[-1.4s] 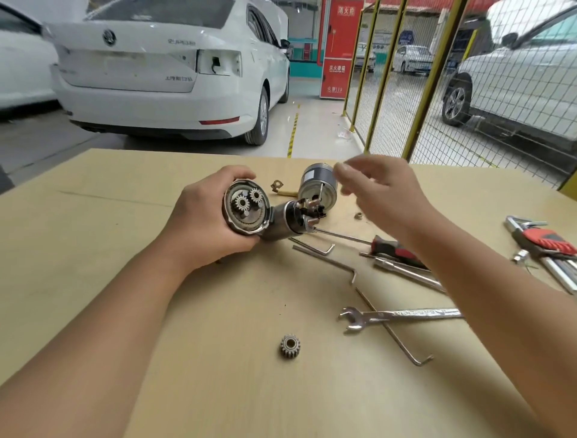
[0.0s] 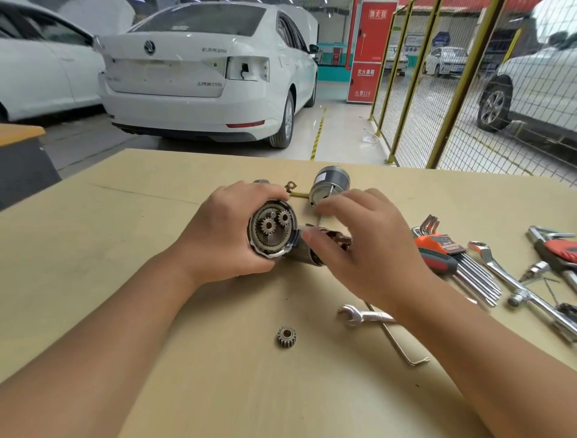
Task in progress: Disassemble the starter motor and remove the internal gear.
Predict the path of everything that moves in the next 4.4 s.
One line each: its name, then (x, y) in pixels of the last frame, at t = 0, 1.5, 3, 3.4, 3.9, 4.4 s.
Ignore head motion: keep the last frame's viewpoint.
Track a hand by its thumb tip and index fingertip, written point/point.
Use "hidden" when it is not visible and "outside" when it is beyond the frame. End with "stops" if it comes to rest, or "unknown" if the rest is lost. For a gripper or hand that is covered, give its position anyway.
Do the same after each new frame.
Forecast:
small planetary gear: (268, 226) (268, 226) (304, 303) (238, 322) stops
left hand: (277, 257)/(286, 200) (297, 259)/(299, 204) (291, 266)/(300, 190) (298, 268)/(305, 196) (275, 222)/(266, 178) (278, 189)/(268, 219)
right hand: (307, 228)/(316, 210) (297, 239)/(301, 227) (284, 307)/(282, 295) (312, 242)/(311, 237) (311, 252)/(317, 232) (274, 276)/(307, 251)

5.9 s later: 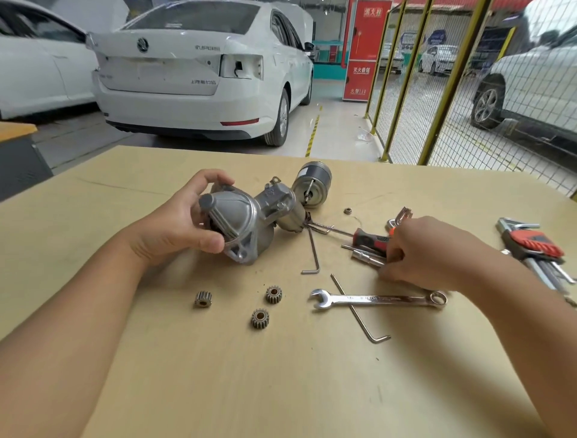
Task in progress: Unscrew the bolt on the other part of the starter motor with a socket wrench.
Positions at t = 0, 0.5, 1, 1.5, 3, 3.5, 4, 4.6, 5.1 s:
starter motor housing with solenoid: (250, 219) (239, 220) (247, 222) (267, 237) (310, 230) (275, 221) (245, 243) (247, 248) (259, 246)
silver socket wrench: (374, 260) (365, 267) (345, 228) (352, 227) hidden (338, 220) (310, 245) (310, 256) (319, 253)
left hand: (224, 256)/(235, 188) (173, 151)/(217, 190) (237, 191)/(254, 185) (268, 200)/(279, 200) (329, 260)/(306, 184) (283, 228)/(268, 196) (229, 172)/(240, 198) (245, 200)/(267, 211) (253, 202)/(272, 212)
right hand: (381, 270)/(399, 269) (369, 263)/(385, 267) (351, 218)/(360, 231) (344, 227)/(346, 233) (341, 217)/(331, 232) (350, 218)/(344, 225) (324, 242)/(332, 259) (321, 245)/(331, 270) (327, 248)/(324, 269)

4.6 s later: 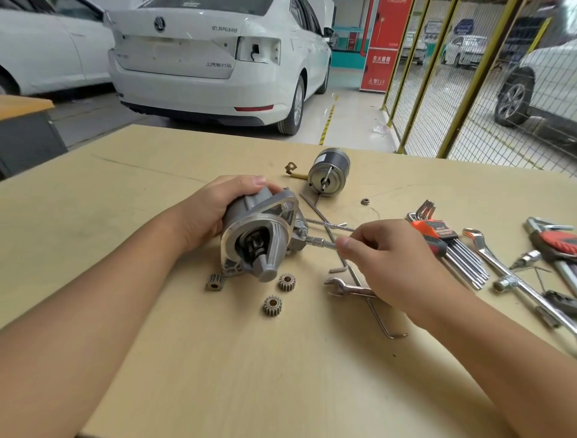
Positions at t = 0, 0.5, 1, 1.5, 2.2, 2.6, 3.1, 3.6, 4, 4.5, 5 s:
starter motor housing with solenoid: (261, 233) (275, 231) (272, 222) (271, 224) (281, 225) (285, 225) (285, 225) (285, 224) (283, 223) (286, 204) (296, 201)
silver socket wrench: (328, 244) (336, 241) (339, 232) (342, 230) (334, 223) (333, 222) (334, 222) (336, 224) (331, 219) (336, 197) (342, 193)
left hand: (263, 182)/(284, 195) (271, 185)/(289, 197) (264, 180)/(279, 190) (264, 182)/(279, 191) (272, 184)/(290, 189) (275, 182)/(289, 189) (271, 183)/(292, 181) (275, 183)/(296, 185) (269, 182)/(290, 183) (265, 183)/(262, 107) (286, 206)/(264, 121)
right hand: (339, 233)/(348, 260) (345, 237)/(341, 259) (340, 234)/(351, 243) (339, 229)/(347, 235) (338, 226)/(335, 245) (338, 223)/(359, 243) (334, 222)/(352, 240) (341, 229)/(358, 237) (335, 215)/(354, 238) (339, 205)/(351, 212) (346, 201)/(353, 200)

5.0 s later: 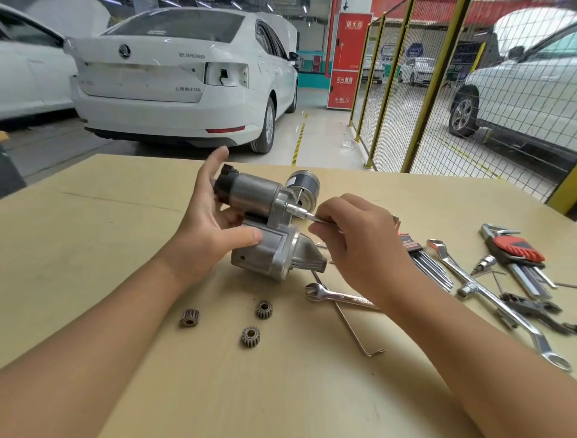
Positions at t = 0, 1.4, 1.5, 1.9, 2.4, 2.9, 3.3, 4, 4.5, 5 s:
starter motor housing with solenoid: (268, 228) (294, 244) (294, 243) (293, 244) (301, 250) (305, 252) (308, 253) (312, 255) (290, 242) (288, 242)
silver socket wrench: (311, 217) (354, 215) (352, 219) (354, 219) (349, 224) (340, 217) (345, 219) (347, 209) (323, 198) (325, 217)
left hand: (258, 233)/(232, 153) (230, 195)/(235, 206) (230, 193)/(228, 207) (237, 210)/(231, 211) (302, 227)/(302, 198) (307, 218)/(308, 210) (304, 219)/(306, 208) (310, 218)/(310, 211) (240, 192)/(255, 199) (232, 183)/(257, 193)
right hand: (316, 224)/(322, 223) (367, 210)/(379, 199) (364, 207)/(366, 211) (355, 221)/(360, 217) (347, 228)/(352, 219) (346, 214)/(353, 219) (341, 220)/(355, 217) (343, 224)/(353, 229) (310, 198)/(337, 220) (304, 219)/(309, 210)

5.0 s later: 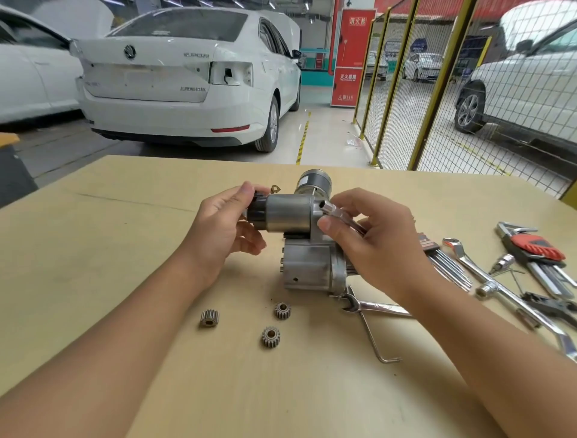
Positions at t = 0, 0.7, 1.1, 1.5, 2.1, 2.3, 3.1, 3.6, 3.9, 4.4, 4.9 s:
silver socket wrench: (343, 217) (347, 221) (351, 213) (350, 222) (352, 223) (350, 220) (365, 209) (347, 210) (347, 207) (349, 211) (343, 220)
left hand: (249, 183)/(273, 193) (244, 185)/(272, 193) (250, 196)/(272, 193) (251, 197)/(272, 194) (252, 196)/(272, 193) (252, 196)/(272, 193) (255, 196)/(270, 191) stops
right hand: (323, 219)/(327, 210) (330, 221)/(328, 211) (328, 211)/(334, 216) (330, 222)/(332, 224) (322, 218)/(335, 221) (322, 217)/(335, 228) (333, 204)/(355, 236) (319, 219)/(355, 232) (322, 204)/(343, 232) (320, 208)/(349, 230) (318, 212)/(340, 229)

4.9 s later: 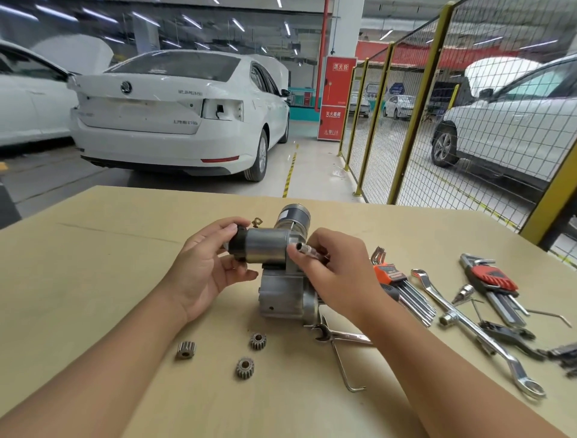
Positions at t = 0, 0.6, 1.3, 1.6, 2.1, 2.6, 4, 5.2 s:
silver socket wrench: (314, 254) (316, 259) (322, 262) (322, 250) (326, 243) (321, 240) (325, 254) (352, 278)
short silver bolt: hidden hidden (241, 259) (232, 283) (217, 320) stops
left hand: (238, 230)/(251, 225) (258, 235)/(259, 235) (241, 260)/(237, 260) (214, 319)/(220, 324) (226, 229)/(231, 228) (237, 230)/(248, 236) (237, 235)/(249, 236) (279, 284)/(271, 215)
right hand: (292, 247)/(312, 262) (299, 247)/(302, 248) (305, 249)/(309, 252) (302, 244)/(299, 236) (305, 248)/(299, 248) (310, 247)/(307, 256) (335, 250)/(329, 258) (328, 268)/(334, 277)

